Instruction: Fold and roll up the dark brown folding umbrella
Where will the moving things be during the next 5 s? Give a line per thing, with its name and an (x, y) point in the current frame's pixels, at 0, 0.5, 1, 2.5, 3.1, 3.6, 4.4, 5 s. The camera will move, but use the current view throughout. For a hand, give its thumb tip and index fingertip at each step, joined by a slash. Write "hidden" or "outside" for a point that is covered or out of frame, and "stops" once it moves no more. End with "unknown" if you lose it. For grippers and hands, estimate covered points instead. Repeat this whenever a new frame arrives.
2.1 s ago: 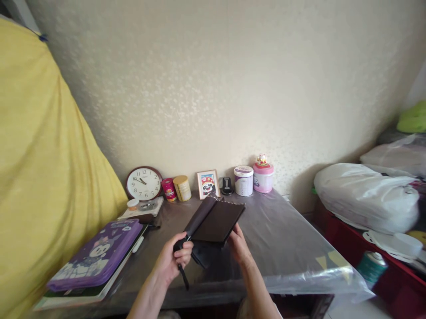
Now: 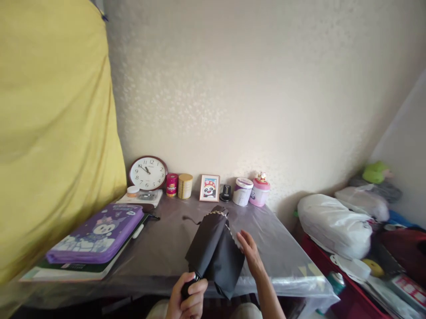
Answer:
dark brown folding umbrella: (214, 251) (234, 279) (244, 292) (210, 248) (208, 247) (210, 246) (207, 243) (199, 242)
left hand: (193, 274)/(188, 292) outside outside/(216, 286) (189, 256)/(188, 254) (183, 256)/(182, 249) (184, 257)/(183, 250) (193, 248)/(189, 244) (186, 240)/(187, 249)
right hand: (239, 235)/(239, 230) (249, 243)/(231, 250) (258, 257)/(248, 250) (240, 253)/(234, 239) (233, 245)/(228, 234) (234, 235)/(228, 226) (212, 204)/(213, 205) (195, 220)/(194, 207)

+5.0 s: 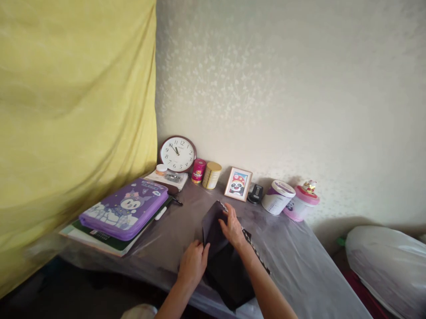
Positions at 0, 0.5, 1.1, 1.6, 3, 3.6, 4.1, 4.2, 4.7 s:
left hand: (208, 243)/(207, 252) (205, 241)/(203, 251) (205, 243)/(204, 249) (206, 243)/(204, 249) (199, 249)/(203, 241) (205, 244)/(202, 250) (201, 241)/(200, 250) stops
right hand: (221, 221)/(222, 206) (239, 234)/(235, 232) (248, 303)/(238, 284) (247, 298)/(235, 286) (233, 227)/(228, 225) (217, 219)/(213, 217) (223, 226)/(221, 227) (227, 226)/(224, 226) (244, 293)/(239, 278)

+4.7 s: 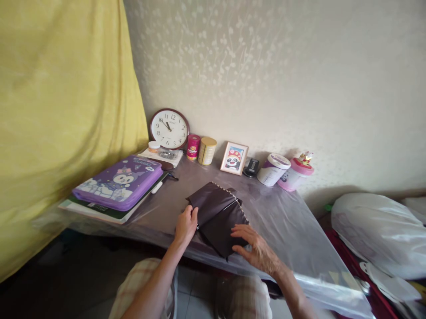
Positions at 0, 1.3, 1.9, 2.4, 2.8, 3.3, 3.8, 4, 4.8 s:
right hand: (235, 247)/(231, 237) (239, 211)/(235, 208) (219, 189)/(215, 188) (216, 201)/(211, 197) (224, 202)/(221, 198) (234, 233)/(228, 229) (243, 245)/(232, 238) (244, 243)/(234, 238) (250, 232)/(244, 230)

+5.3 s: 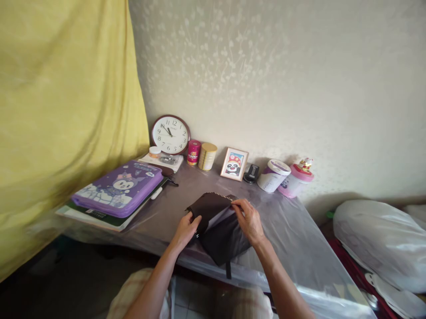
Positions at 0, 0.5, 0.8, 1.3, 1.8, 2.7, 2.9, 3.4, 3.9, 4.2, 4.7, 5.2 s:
left hand: (202, 215)/(204, 211) (201, 213)/(203, 210) (201, 215)/(199, 225) (199, 213)/(197, 227) (198, 213)/(196, 227) (199, 214)/(195, 229) (199, 214)/(195, 228) (199, 214)/(194, 228) (198, 213)/(196, 227) (197, 214)/(195, 227) (204, 221)/(203, 219) (200, 215)/(200, 226)
right hand: (235, 206)/(231, 205) (216, 192)/(213, 192) (211, 192)/(208, 192) (217, 200)/(214, 199) (229, 265)/(225, 247) (230, 264)/(223, 249) (232, 260)/(225, 248) (246, 244)/(237, 238) (245, 228)/(239, 225) (232, 206)/(227, 204) (213, 194)/(209, 194) (234, 201)/(232, 198)

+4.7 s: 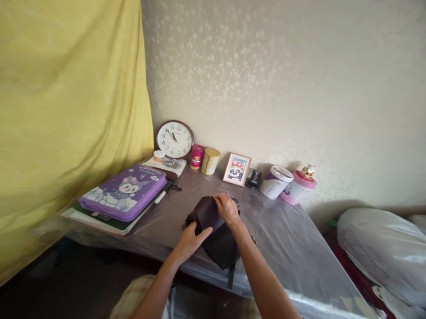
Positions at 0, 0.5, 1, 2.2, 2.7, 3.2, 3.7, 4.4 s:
left hand: (208, 227)/(206, 225) (203, 221)/(203, 232) (201, 219)/(199, 232) (203, 219)/(200, 232) (204, 219)/(200, 233) (204, 220)/(202, 233) (203, 219)/(204, 228) (200, 216)/(204, 218)
right hand: (217, 199)/(213, 199) (237, 207)/(235, 203) (237, 217)/(238, 211) (234, 289)/(227, 263) (243, 271)/(232, 259) (253, 261)/(240, 253) (252, 238)/(245, 230) (222, 202)/(218, 201)

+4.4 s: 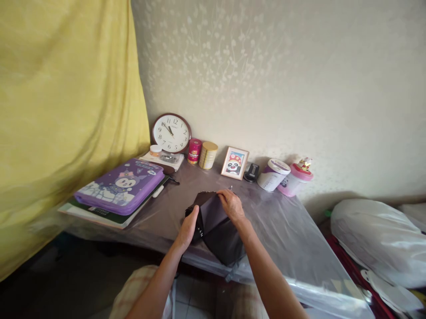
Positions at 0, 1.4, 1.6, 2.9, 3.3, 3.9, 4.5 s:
left hand: (199, 208)/(202, 211) (202, 212)/(196, 224) (202, 211)/(195, 224) (201, 211)/(202, 207) (201, 209)/(205, 208) (202, 212)/(204, 212) (200, 211)/(201, 211)
right hand: (221, 195)/(216, 194) (232, 269)/(227, 245) (232, 263)/(228, 245) (229, 208)/(223, 206) (215, 198)/(211, 197) (217, 201)/(214, 198) (231, 266)/(226, 242)

